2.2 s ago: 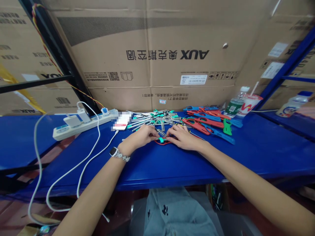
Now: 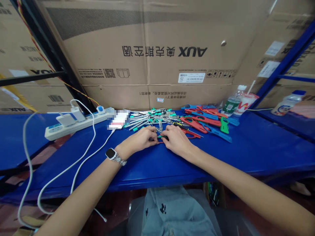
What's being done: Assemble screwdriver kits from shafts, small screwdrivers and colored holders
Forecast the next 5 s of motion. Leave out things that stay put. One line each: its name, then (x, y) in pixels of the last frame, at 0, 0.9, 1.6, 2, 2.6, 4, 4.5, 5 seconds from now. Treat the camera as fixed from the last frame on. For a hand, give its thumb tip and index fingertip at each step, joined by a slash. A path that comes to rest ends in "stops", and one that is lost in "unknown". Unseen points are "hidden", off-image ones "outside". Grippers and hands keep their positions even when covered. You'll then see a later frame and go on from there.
red lighter body with metal shaft: (160, 139) (160, 138) (159, 138) (159, 137) (171, 135) (168, 142) (168, 142) (161, 141)
red plastic cover half: (191, 134) (191, 134) (191, 134) (191, 134) (180, 128) (163, 115) (163, 116) (160, 137)
left hand: (159, 142)/(157, 145) (158, 142)/(156, 144) (157, 141)/(156, 144) (156, 140)/(156, 141) (165, 137)/(165, 131) (166, 126)/(169, 121) (163, 128)/(169, 123) (137, 121)/(144, 121)
right hand: (162, 137)/(161, 139) (163, 137)/(162, 139) (162, 137)/(161, 138) (161, 141)/(158, 139) (182, 132)/(182, 131) (163, 126)/(160, 117) (164, 125)/(163, 117) (162, 142)/(160, 136)

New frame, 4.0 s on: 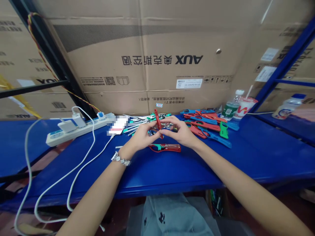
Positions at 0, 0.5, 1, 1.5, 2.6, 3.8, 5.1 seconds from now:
red lighter body with metal shaft: (165, 148) (165, 148) (159, 147) (159, 148) (161, 147) (161, 144) (143, 127)
red plastic cover half: (158, 123) (159, 124) (158, 143) (159, 147) (162, 146) (161, 144) hidden
left hand: (164, 132)/(167, 128) (161, 134)/(167, 129) (135, 127)/(143, 127) (142, 131)/(149, 132) (164, 154)/(162, 148) (149, 133)/(143, 141) (146, 128)/(144, 133)
right hand: (160, 132)/(157, 123) (161, 131)/(161, 123) (161, 148)/(158, 142) (161, 151)/(158, 145) (163, 150)/(159, 147) (165, 146)/(165, 142) (161, 128)/(160, 129)

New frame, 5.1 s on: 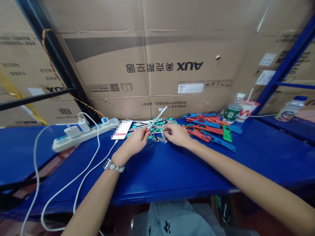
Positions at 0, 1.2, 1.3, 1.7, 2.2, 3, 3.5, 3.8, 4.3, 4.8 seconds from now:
red lighter body with metal shaft: (147, 132) (153, 138) (153, 138) (153, 139) (154, 139) (157, 141) (157, 142) (156, 142) (162, 138) (163, 140)
red plastic cover half: hidden hidden hidden hidden hidden (157, 141) (159, 140) (160, 139) (162, 138) (163, 140)
small green collar: hidden (181, 122) (180, 124) (177, 126) (178, 128) (162, 138) (160, 140) (158, 141) (169, 132) (175, 132)
left hand: (150, 133)/(148, 138) (155, 139)/(152, 142) (155, 139)/(153, 143) (155, 140)/(153, 144) (157, 140)/(153, 145) (159, 143)/(159, 137) (157, 144)/(160, 137) (158, 144)/(161, 137) (164, 143)/(165, 131) (159, 144)/(158, 144)
right hand: (164, 133)/(164, 133) (181, 119)/(182, 123) (179, 120)/(181, 124) (178, 124)/(178, 125) (178, 126)/(180, 128) (162, 142)/(163, 137) (160, 140)/(163, 139) (158, 141)/(161, 140) (168, 130)/(169, 131) (176, 121)/(180, 138)

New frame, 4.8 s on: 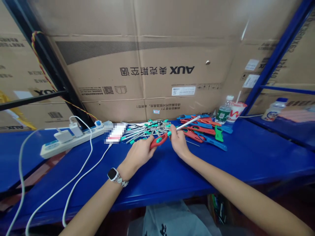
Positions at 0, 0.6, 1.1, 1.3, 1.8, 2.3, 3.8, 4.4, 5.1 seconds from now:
red lighter body with metal shaft: (158, 142) (156, 141) (172, 141) (162, 151) (161, 152) (160, 154) (157, 154) stops
red plastic cover half: (158, 142) (156, 141) (172, 139) (161, 151) (161, 152) (160, 153) (157, 153) stops
small green collar: (169, 134) (168, 127) (163, 128) (152, 146) hidden hidden (138, 158) stops
black and yellow screwdriver: hidden hidden hidden hidden hidden (177, 137) (160, 127) (169, 121) (172, 121)
left hand: (154, 147)/(153, 146) (157, 144)/(157, 146) (146, 138)/(146, 146) (149, 140)/(148, 147) (161, 154)/(161, 147) (157, 150)/(158, 152) (142, 136)/(143, 140) (148, 143)/(149, 140) (155, 144)/(153, 148)
right hand: (170, 123)/(175, 139) (161, 126)/(164, 138) (159, 144)/(164, 140) (157, 161)/(158, 150) (164, 147)/(161, 144) (176, 140)/(173, 136) (150, 132)/(154, 135) (158, 124)/(160, 129) (162, 124)/(163, 128)

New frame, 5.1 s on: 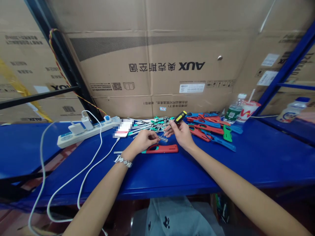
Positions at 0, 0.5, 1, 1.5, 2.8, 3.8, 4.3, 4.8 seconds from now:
black and yellow screwdriver: (179, 118) (178, 118) (182, 118) (185, 120) (174, 121) stops
left hand: (160, 140)/(159, 143) (162, 141)/(160, 143) (163, 139)/(162, 142) (173, 152)/(171, 147) (168, 150)/(164, 148) (168, 150)/(164, 148) (168, 140)/(166, 135) (180, 115)/(174, 115)
right hand: (169, 120)/(169, 125) (168, 121)/(168, 126) (169, 119)/(170, 125) (175, 124)/(179, 126) (165, 127)/(171, 129) (163, 129)/(169, 130) (162, 129)/(168, 129) (163, 128)/(168, 127)

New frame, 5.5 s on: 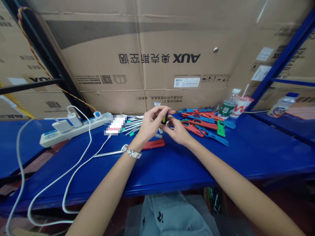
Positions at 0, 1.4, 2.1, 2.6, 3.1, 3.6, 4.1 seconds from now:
left hand: (171, 109)/(170, 112) (173, 110)/(163, 108) (168, 108)/(170, 111) (168, 108)/(170, 112) (171, 110)/(169, 111) (158, 126)/(157, 129) (163, 144)/(161, 144)

